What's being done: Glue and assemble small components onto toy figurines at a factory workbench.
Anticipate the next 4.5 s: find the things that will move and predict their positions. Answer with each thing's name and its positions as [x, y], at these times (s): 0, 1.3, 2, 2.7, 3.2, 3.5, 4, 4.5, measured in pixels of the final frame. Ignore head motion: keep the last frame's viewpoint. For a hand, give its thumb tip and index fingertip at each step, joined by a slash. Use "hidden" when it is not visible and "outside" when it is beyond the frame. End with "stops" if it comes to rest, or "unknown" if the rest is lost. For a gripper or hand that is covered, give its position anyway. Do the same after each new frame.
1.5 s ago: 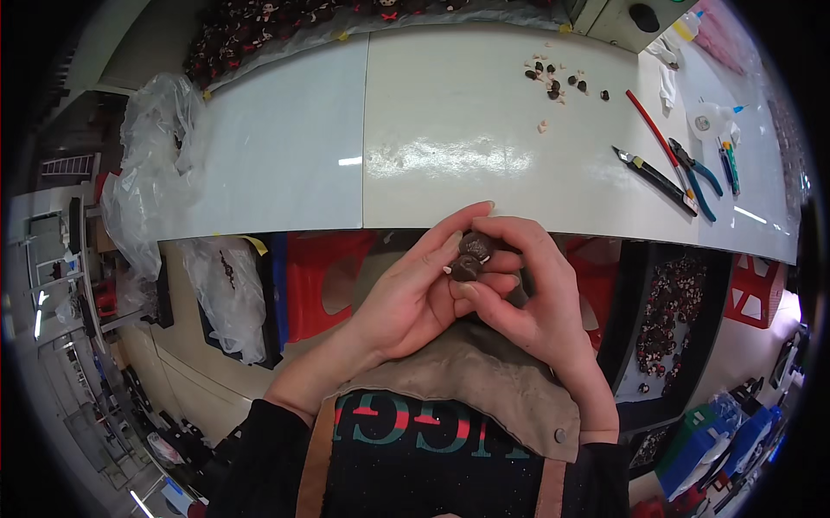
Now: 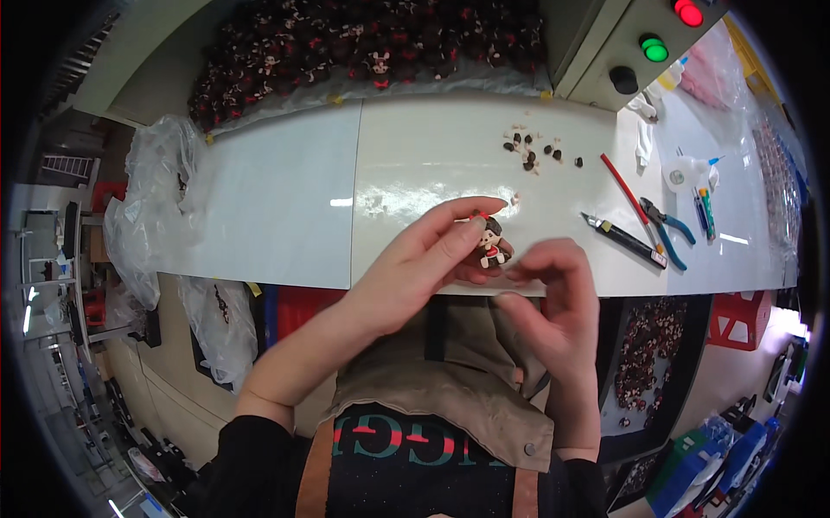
brown toy figurine with red bow: [490, 242] [481, 247] [483, 250] [478, 251] [480, 251] [479, 254] [486, 258] [493, 263]
left hand: [470, 222]/[499, 218] [463, 235]/[489, 217] [461, 228]/[486, 216] [461, 235]/[480, 216] [460, 236]/[484, 215] [459, 229]/[482, 225] [469, 227]/[490, 238] [473, 236]/[484, 237]
right hand: [504, 295]/[526, 264] [485, 275]/[501, 251] [494, 275]/[504, 254] [492, 275]/[499, 255] [495, 272]/[503, 254] [494, 273]/[501, 255] [513, 268]/[508, 252] [482, 291]/[508, 248]

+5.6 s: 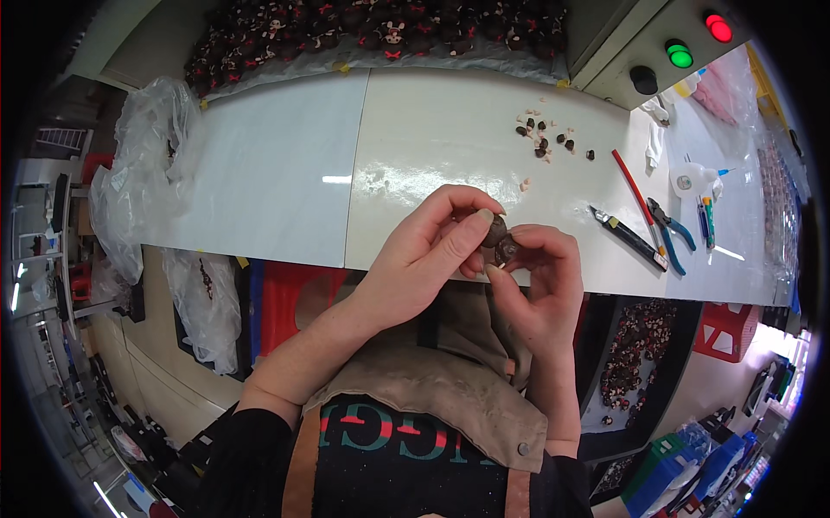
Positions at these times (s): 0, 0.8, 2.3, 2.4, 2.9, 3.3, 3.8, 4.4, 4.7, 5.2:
brown toy figurine with red bow: [499, 238] [502, 241] [495, 239] [496, 239] [497, 239] [496, 238] [499, 239] [489, 266] [487, 281] [488, 279]
black utility knife: [629, 237] [629, 237] [629, 237] [629, 237] [629, 237] [629, 237] [629, 237] [629, 237] [616, 240] [585, 278]
left hand: [475, 217]/[492, 210] [478, 209]/[493, 226] [474, 215]/[499, 203] [474, 212]/[498, 202] [478, 217]/[499, 202] [477, 220]/[497, 199] [487, 244]/[502, 200] [493, 295]/[508, 236] [491, 309]/[506, 253] [492, 305]/[506, 254]
right hand: [489, 270]/[521, 232] [494, 271]/[526, 237] [486, 263]/[517, 243] [484, 269]/[518, 244] [489, 271]/[519, 243] [487, 272]/[516, 241] [492, 271]/[520, 241] [612, 250]/[625, 223] [614, 248]/[618, 226] [586, 281]/[578, 267]

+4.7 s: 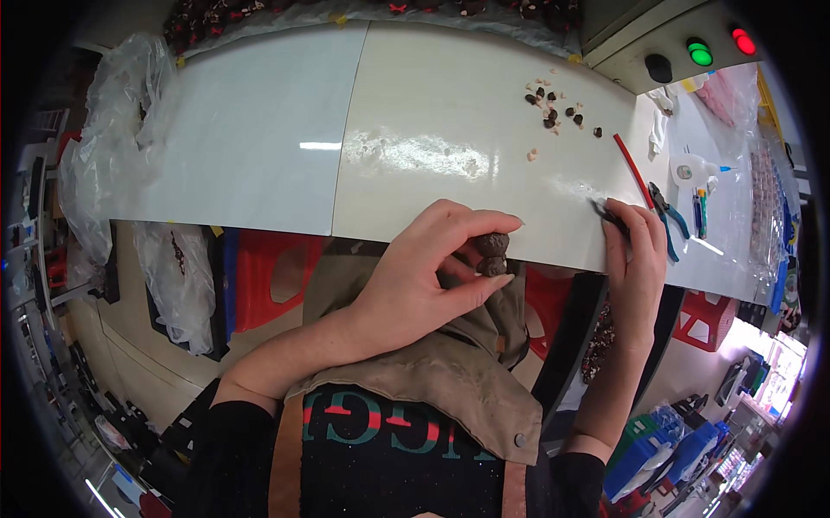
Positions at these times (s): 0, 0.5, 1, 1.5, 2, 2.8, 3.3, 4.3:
black utility knife: [615, 220] [586, 255] [518, 265] hidden hidden hidden hidden hidden
right hand: [615, 227]/[620, 206] [591, 259]/[583, 244] [523, 271]/[523, 256] [519, 273]/[521, 256] [515, 273]/[518, 258] [512, 272]/[523, 262] [513, 270]/[522, 260] [508, 275]/[525, 262]

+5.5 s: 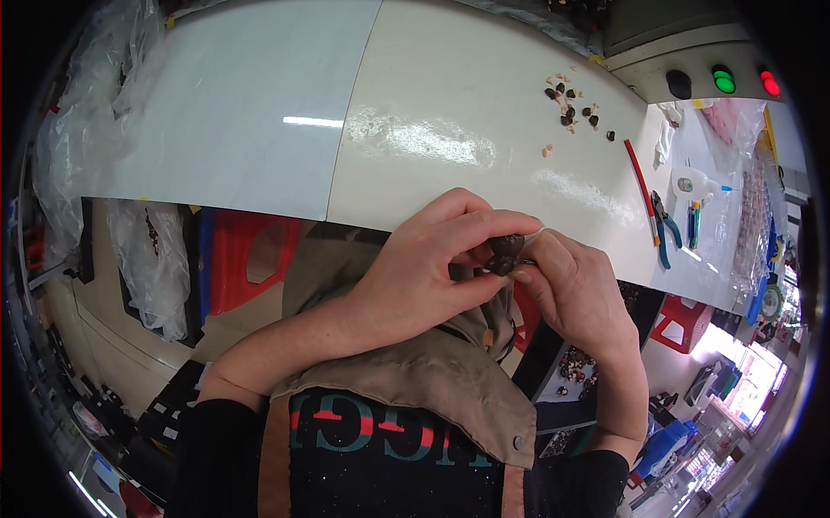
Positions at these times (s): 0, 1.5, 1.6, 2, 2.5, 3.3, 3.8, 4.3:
black utility knife: hidden hidden hidden hidden hidden [588, 188] [606, 194] [606, 194]
right hand: [514, 271]/[531, 258] [510, 274]/[528, 256] [510, 275]/[528, 257] [511, 272]/[530, 257] [511, 271]/[531, 260] [587, 197]/[591, 173] [512, 274]/[529, 242] [489, 295]/[524, 276]

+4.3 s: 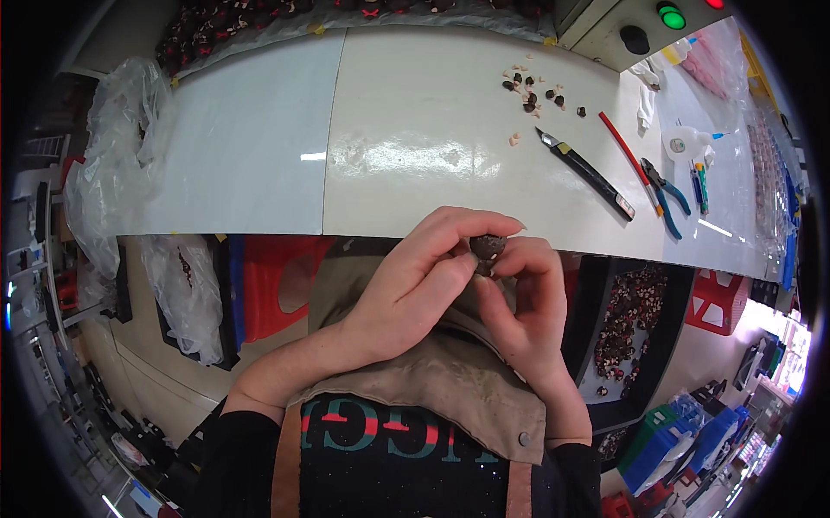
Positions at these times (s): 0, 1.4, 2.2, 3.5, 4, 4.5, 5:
brown toy figurine with red bow: [486, 253] [498, 259] [493, 203] [493, 211] hidden hidden hidden
red-handled paintbrush: [632, 158] [632, 158] [630, 146] [614, 239] [657, 320] [666, 343] [638, 155]
left hand: [461, 262]/[501, 227] [493, 282]/[525, 224] [496, 233]/[512, 175] [494, 236]/[511, 184] [567, 295]/[615, 255] outside outside
right hand: [476, 286]/[503, 261] [507, 293]/[526, 275] [640, 163]/[640, 143] [609, 225]/[629, 222] [568, 288]/[583, 264] [653, 341]/[660, 335] [638, 162]/[642, 144]

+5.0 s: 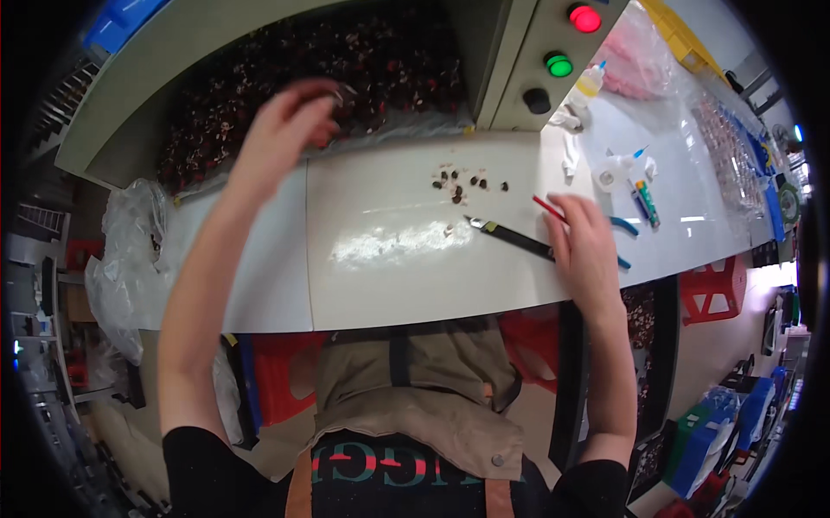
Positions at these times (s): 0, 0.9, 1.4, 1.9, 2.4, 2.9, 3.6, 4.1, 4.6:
brown toy figurine with red bow: [337, 101] [424, 297] [424, 299] [425, 301] [425, 300] [426, 300] [423, 301] [420, 302] [425, 312]
left hand: [320, 104]/[329, 92] [404, 296]/[418, 262] [402, 298]/[416, 261] [405, 300]/[421, 271] [403, 302]/[419, 273] [409, 301]/[425, 271] [405, 298]/[419, 271] [406, 297]/[423, 269] [421, 324]/[434, 287]
right hand: [559, 219]/[561, 200] [421, 325]/[443, 301] [419, 325]/[436, 305] [422, 325]/[444, 303] [421, 328]/[449, 303] [424, 324]/[446, 305] [425, 322]/[436, 311] [427, 321]/[439, 309] [432, 318]/[438, 292]

